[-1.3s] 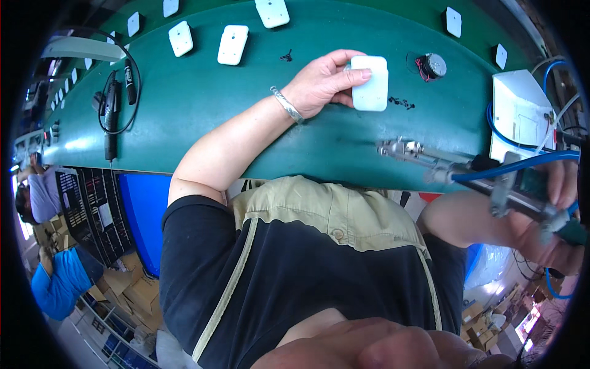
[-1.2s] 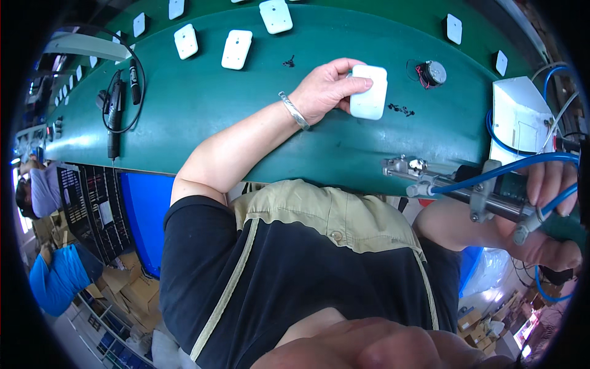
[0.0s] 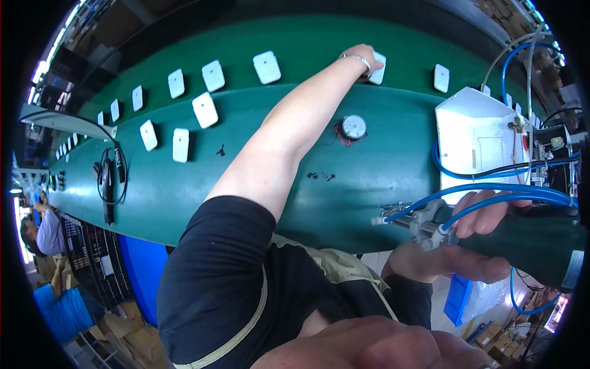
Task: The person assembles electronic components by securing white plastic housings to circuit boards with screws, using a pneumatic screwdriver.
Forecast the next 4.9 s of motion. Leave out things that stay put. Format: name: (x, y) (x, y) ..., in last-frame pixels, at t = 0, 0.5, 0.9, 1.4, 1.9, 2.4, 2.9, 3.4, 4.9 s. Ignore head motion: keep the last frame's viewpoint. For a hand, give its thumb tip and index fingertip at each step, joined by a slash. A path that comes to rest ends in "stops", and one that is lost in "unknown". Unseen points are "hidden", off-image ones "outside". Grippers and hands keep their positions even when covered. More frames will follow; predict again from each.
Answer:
green pneumatic screwdriver: (475, 232) (469, 229) (421, 225) (427, 206) (423, 197) (390, 206) (367, 213) (400, 248) (440, 199)
white plastic housing: (377, 67) (352, 76) (288, 194) (296, 199) (298, 208) (297, 207) (287, 199) (283, 189) (287, 186)
left hand: (386, 67)/(375, 57) (366, 71)/(361, 57) (302, 188)/(309, 172) (307, 197)/(315, 183) (311, 205)/(316, 193) (311, 204)/(316, 194) (301, 196)/(306, 185) (294, 181)/(304, 164) (292, 179)/(302, 164)
right hand: (496, 297)/(533, 179) (506, 268)/(521, 169) (504, 265)/(511, 148) (541, 268)/(522, 141) (518, 221)/(488, 126) (490, 263)/(465, 129) (467, 281)/(474, 108) (487, 315)/(503, 179) (530, 242)/(526, 143)

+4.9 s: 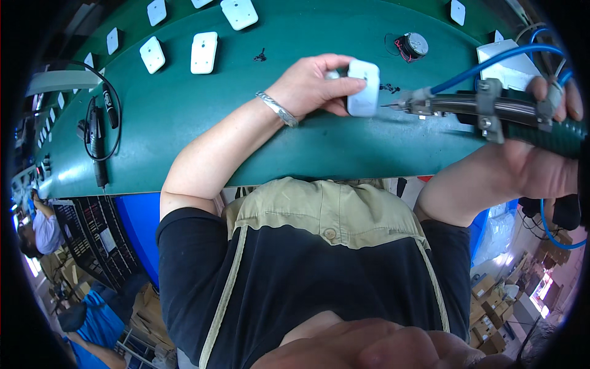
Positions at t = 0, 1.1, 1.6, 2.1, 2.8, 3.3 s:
green pneumatic screwdriver: (525, 118) (519, 127) (532, 172) (543, 163) (550, 158) (550, 140)
white plastic housing: (363, 89) (374, 104) (360, 75) (339, 23) outside outside
left hand: (366, 83)/(367, 70) (375, 101)/(378, 93) (360, 65)/(366, 56) (347, 14)/(342, 3) outside outside

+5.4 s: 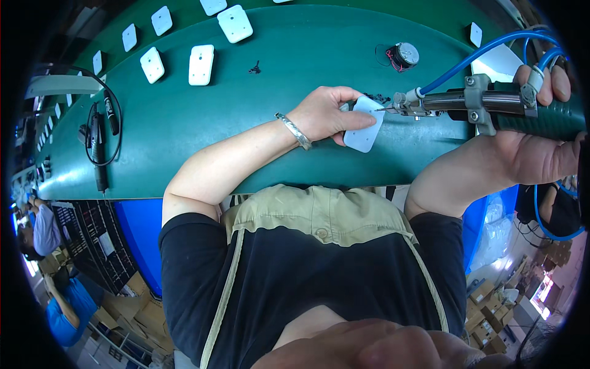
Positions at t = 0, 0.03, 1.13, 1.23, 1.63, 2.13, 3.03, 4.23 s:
green pneumatic screwdriver: (514, 109) (514, 108) (543, 150) (533, 152) (521, 131) (515, 133) (518, 127) (519, 168)
white plastic housing: (364, 124) (364, 123) (335, 97) (339, 96) (359, 111) (366, 113) (363, 112) (338, 81)
left hand: (378, 121)/(377, 113) (378, 121)/(377, 113) (348, 98)/(349, 83) (352, 95)/(353, 81) (363, 104)/(369, 93) (367, 106)/(372, 101) (366, 107)/(366, 98) (345, 70)/(348, 63)

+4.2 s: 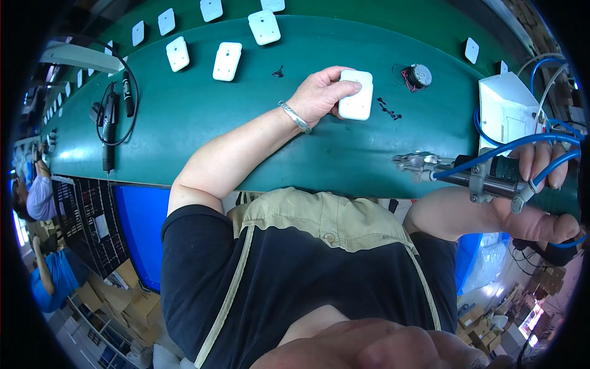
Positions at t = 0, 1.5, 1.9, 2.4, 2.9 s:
green pneumatic screwdriver: (516, 184) (547, 154) (545, 157) (519, 130) (512, 131)
white plastic housing: (356, 95) (328, 6) (328, 6) (328, 6) hidden
white plastic housing: (471, 50) (474, 48) (474, 55) (370, 134) (376, 141)
left hand: (364, 85)/(367, 79) (470, 53)/(464, 47) (464, 55)/(456, 39) (379, 131)/(375, 118) (386, 140)/(384, 131)

